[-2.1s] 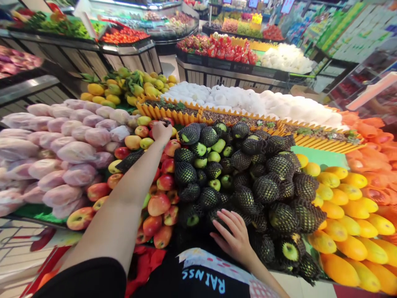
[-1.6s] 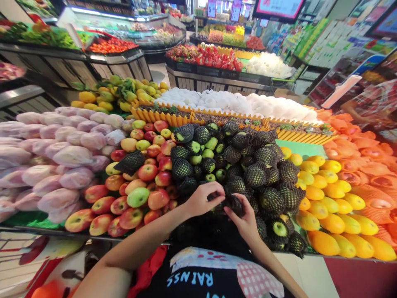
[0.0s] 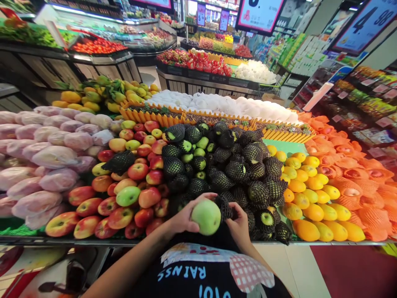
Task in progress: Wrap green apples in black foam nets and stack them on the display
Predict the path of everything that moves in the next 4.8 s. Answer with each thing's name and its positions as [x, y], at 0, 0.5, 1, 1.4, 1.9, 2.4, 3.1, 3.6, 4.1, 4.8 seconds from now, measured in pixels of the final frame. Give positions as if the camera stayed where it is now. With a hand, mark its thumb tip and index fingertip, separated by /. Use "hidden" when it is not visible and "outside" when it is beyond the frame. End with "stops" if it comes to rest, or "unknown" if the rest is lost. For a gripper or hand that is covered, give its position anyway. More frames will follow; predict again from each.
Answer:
black foam net: [226, 207] [228, 208] [225, 209] [225, 211] [219, 194] [205, 189] [201, 211] [222, 208] [222, 207] [235, 213]
green apple: [206, 217] [206, 211] [211, 218] [208, 206] [210, 209] [200, 202] [208, 209] [222, 210] [221, 208] [232, 212]
left hand: [197, 233]/[213, 203] [206, 223]/[211, 205] [213, 236]/[212, 209] [213, 217]/[207, 197] [212, 215]/[206, 197] [207, 205]/[194, 193] [207, 210]/[204, 194] [214, 236]/[217, 223] [220, 226]/[213, 221] [223, 240]/[220, 230]
right hand: [223, 215]/[223, 210] [235, 213]/[237, 209] [231, 218]/[232, 202] [228, 219]/[228, 202] [231, 205]/[222, 200] [219, 211]/[213, 199] [217, 233]/[220, 201] [229, 209]/[225, 197] unknown

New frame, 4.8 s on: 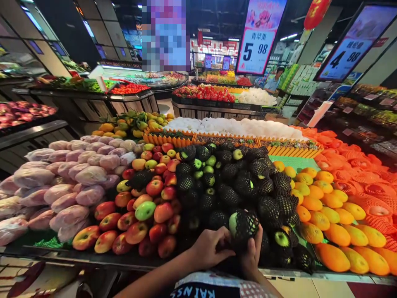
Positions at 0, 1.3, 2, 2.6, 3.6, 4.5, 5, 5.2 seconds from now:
black foam net: [246, 228] [214, 209] [163, 169] [160, 172] stops
green apple: [242, 227] [216, 209] [162, 169] [158, 172] stops
green apple in black net: hidden [228, 193] [228, 193] [228, 193] [232, 214] [226, 220] [231, 170] [222, 160]
left hand: [235, 256]/[231, 246] [216, 223]/[210, 196] [168, 174]/[156, 165] [209, 184]/[213, 172] [202, 248]/[215, 229] [222, 232]/[222, 207] unknown
right hand: [250, 236]/[253, 218] [237, 232]/[238, 203] [236, 220]/[237, 201] [214, 242]/[209, 218] [228, 219]/[235, 205] [239, 216]/[225, 217] [237, 165]/[232, 165] [225, 154]/[227, 154]

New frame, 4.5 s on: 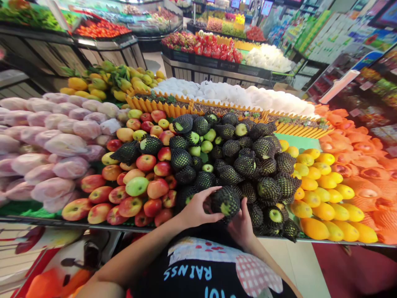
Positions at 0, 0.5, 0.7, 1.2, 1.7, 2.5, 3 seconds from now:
green apple in black net: [226, 202] [236, 149] [225, 136] [221, 130] stops
green apple: [208, 169] [210, 167] [211, 166] [148, 150] [149, 175] [286, 221] [268, 218]
right hand: [240, 198]/[224, 197] [245, 143]/[238, 142] [230, 129]/[231, 128] [203, 159]/[201, 149] [211, 160]/[210, 146] [296, 225]/[280, 207] [273, 221]/[261, 205]

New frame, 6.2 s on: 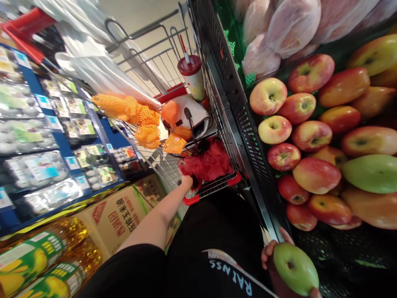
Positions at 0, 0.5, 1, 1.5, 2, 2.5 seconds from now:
green apple: [295, 268] [314, 295] outside outside outside hidden
black foam net: [194, 182] [192, 168] [311, 142] hidden hidden hidden
left hand: [198, 179]/[196, 176] [194, 169]/[192, 167] [314, 144]/[304, 125] unknown
right hand: [318, 289]/[283, 230] outside/[300, 246] outside outside outside unknown

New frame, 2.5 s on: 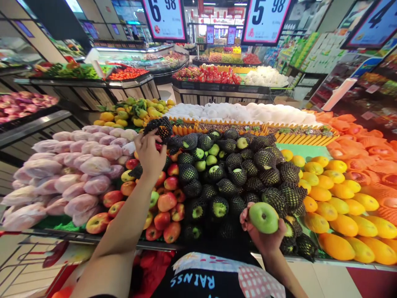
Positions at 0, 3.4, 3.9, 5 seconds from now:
green apple: [264, 218] hidden [222, 147] hidden
black foam net: [159, 129] hidden [220, 148] hidden
green apple: [212, 161] hidden hidden [202, 172]
left hand: [164, 145]/[164, 142] [215, 159]/[218, 161] [203, 172]/[208, 162] [201, 179]/[201, 166]

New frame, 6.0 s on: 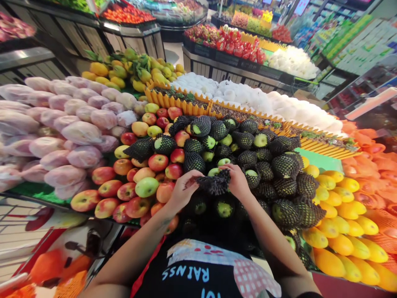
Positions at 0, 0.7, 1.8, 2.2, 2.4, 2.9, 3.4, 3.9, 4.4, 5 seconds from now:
green apple: [215, 173] [215, 173] [219, 179] [222, 200] [226, 207] [223, 207] [222, 208] [243, 212] [252, 212] [261, 208]
black foam net: [215, 183] [214, 202] [221, 187] [219, 207] [223, 215] [222, 199] [221, 200] [235, 203] [244, 204] [255, 202]
left hand: [202, 183]/[203, 179] [207, 196]/[210, 187] [207, 182]/[207, 186] [214, 190]/[213, 198] [217, 196]/[217, 203] unknown
right hand: [222, 176]/[218, 170] [229, 197]/[228, 196] [216, 192]/[219, 174] [225, 209]/[227, 193] [230, 223]/[240, 208] [239, 203]/[239, 194] [240, 208]/[233, 194] [241, 224]/[240, 206] [251, 224]/[250, 196] [256, 217]/[260, 196]

